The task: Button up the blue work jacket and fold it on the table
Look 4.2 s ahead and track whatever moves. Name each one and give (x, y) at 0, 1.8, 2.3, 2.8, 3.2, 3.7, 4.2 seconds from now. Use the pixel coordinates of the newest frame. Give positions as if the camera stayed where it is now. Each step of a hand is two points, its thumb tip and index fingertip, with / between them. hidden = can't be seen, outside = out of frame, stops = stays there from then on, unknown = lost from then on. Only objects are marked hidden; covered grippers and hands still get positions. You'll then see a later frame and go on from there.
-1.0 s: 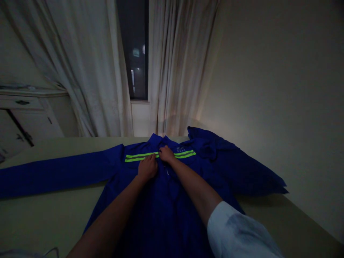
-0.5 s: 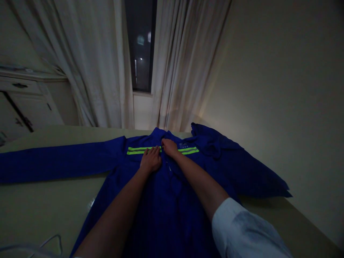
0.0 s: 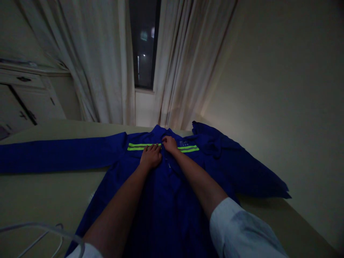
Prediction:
blue work jacket with green stripes: (161, 191) (169, 196) (175, 194) (175, 186) (174, 196) (177, 195) (176, 199)
left hand: (160, 153)/(161, 146) (183, 254)/(201, 237) (170, 161)/(172, 153) unknown
right hand: (165, 141)/(162, 141) (208, 167)/(210, 158) (208, 172)/(207, 169) (208, 173)/(207, 170) (208, 172)/(207, 167) (216, 149)/(221, 148) (243, 138)/(242, 133)

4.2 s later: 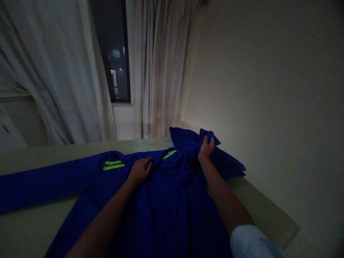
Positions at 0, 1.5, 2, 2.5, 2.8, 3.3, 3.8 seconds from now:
blue work jacket with green stripes: (153, 201) (149, 211) (146, 209) (146, 208) (153, 209) stops
left hand: (152, 163)/(153, 159) (117, 166)/(112, 163) unknown
right hand: (204, 135)/(204, 132) (174, 164)/(175, 160) (177, 166)/(175, 161) (175, 167)/(174, 162) (180, 160)/(176, 160) (160, 173)/(162, 158) (180, 158)/(181, 151)

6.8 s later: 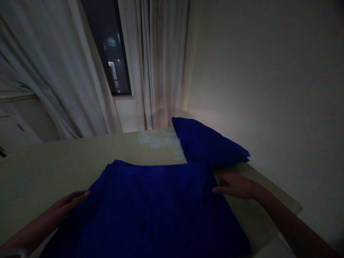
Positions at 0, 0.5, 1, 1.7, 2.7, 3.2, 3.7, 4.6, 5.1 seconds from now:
blue work jacket with green stripes: (150, 208) (156, 203) (203, 133) (204, 143) (197, 148) (200, 151) (198, 152) (201, 150) (115, 175)
folded plain blue garment: (207, 145) (207, 145) (207, 145) (228, 154) hidden hidden hidden hidden hidden
right hand: (213, 191)/(223, 192) (216, 192)/(208, 175) (197, 103)/(196, 97) (240, 147)/(246, 147) (235, 149)/(231, 150) (224, 153)/(219, 156) (221, 153)/(227, 158) (222, 153)/(220, 156) (207, 157)/(206, 159)

